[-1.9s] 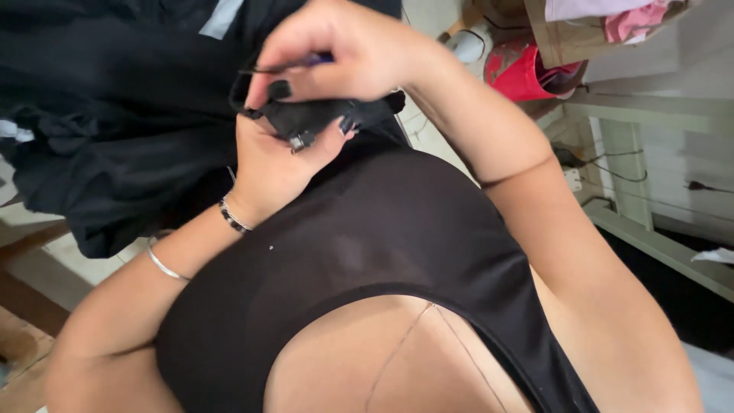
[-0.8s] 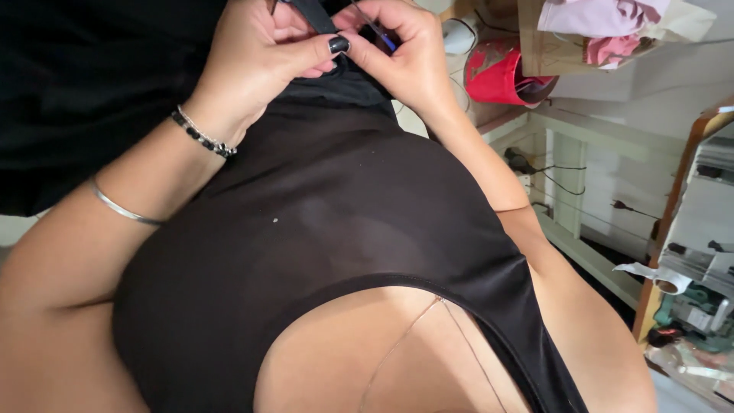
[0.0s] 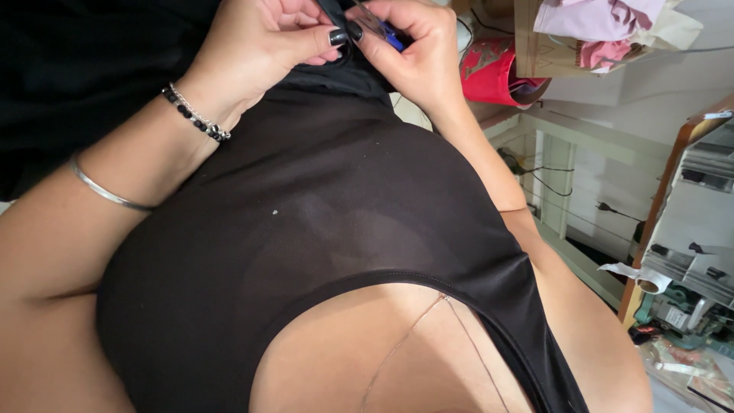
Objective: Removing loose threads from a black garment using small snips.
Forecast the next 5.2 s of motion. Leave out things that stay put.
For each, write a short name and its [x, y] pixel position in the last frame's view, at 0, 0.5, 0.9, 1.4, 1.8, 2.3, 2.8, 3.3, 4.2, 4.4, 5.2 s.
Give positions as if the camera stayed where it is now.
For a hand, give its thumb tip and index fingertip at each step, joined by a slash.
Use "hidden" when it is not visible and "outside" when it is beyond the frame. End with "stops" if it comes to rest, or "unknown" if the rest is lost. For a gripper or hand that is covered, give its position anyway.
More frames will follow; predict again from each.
black garment: [126, 63] [128, 58] [128, 58] [135, 53] [134, 51] [138, 53] [143, 54] [145, 54] [147, 57] stops
blue-handled thread snips: [381, 29] [378, 23] [395, 21] [378, 76] [381, 70] [390, 44] [371, 54] stops
left hand: [342, 37]/[331, 32] [333, 37]/[335, 27] [342, 20]/[341, 20] [339, 4]/[343, 19] outside/[340, 16] [348, 23]/[342, 16] [351, 32]/[349, 26] [354, 39]/[349, 33] [361, 38]/[348, 40] [358, 37]/[350, 39] [365, 38]/[371, 33]
right hand: [356, 27]/[352, 16] [363, 25]/[356, 21] [399, 36]/[389, 27] [354, 96]/[351, 42] [354, 97]/[358, 21] [398, 58]/[380, 48] [380, 64]/[369, 62] [380, 63]/[368, 63] [385, 66]/[370, 69] stops

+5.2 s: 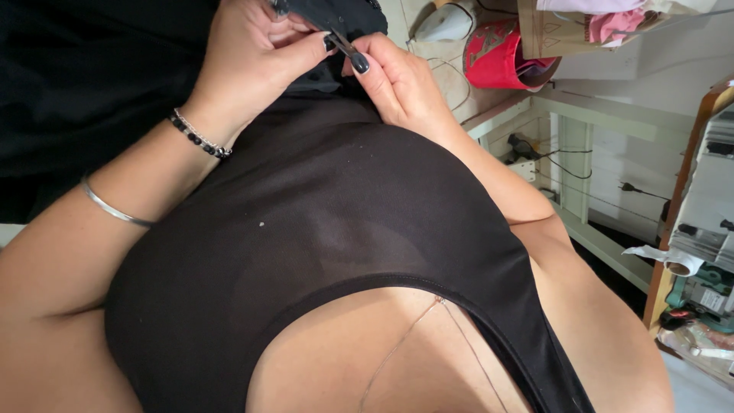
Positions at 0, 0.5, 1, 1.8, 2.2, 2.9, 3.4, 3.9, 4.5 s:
left hand: [340, 35]/[343, 30] [330, 32]/[328, 35] [335, 33]/[332, 29] [333, 37]/[329, 37] [336, 38]/[333, 40] [337, 38]/[336, 42] stops

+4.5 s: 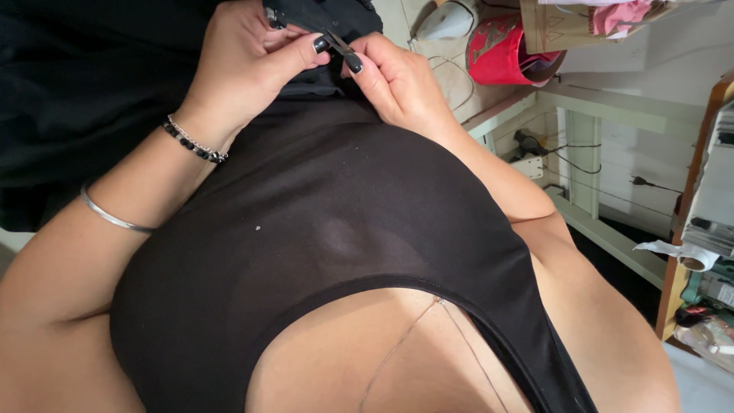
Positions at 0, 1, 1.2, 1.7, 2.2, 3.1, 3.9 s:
black garment: [132, 80] [118, 77] [118, 75] [120, 75] [124, 75] [123, 63] [76, 0]
blue-handled thread snips: [343, 48] [374, 9] [376, 7] [376, 9] [352, 14] [360, 5] outside
left hand: [329, 43]/[329, 48] [311, 14]/[306, 18] [319, 16]/[304, 16] [313, 18]/[301, 28] [316, 21]/[305, 31] [315, 13]/[312, 31] [295, 6]/[297, 21]
right hand: [355, 61]/[346, 69] [333, 23]/outside [333, 17]/outside [335, 17]/outside [336, 17]/[336, 13] [336, 5]/[332, 10] outside

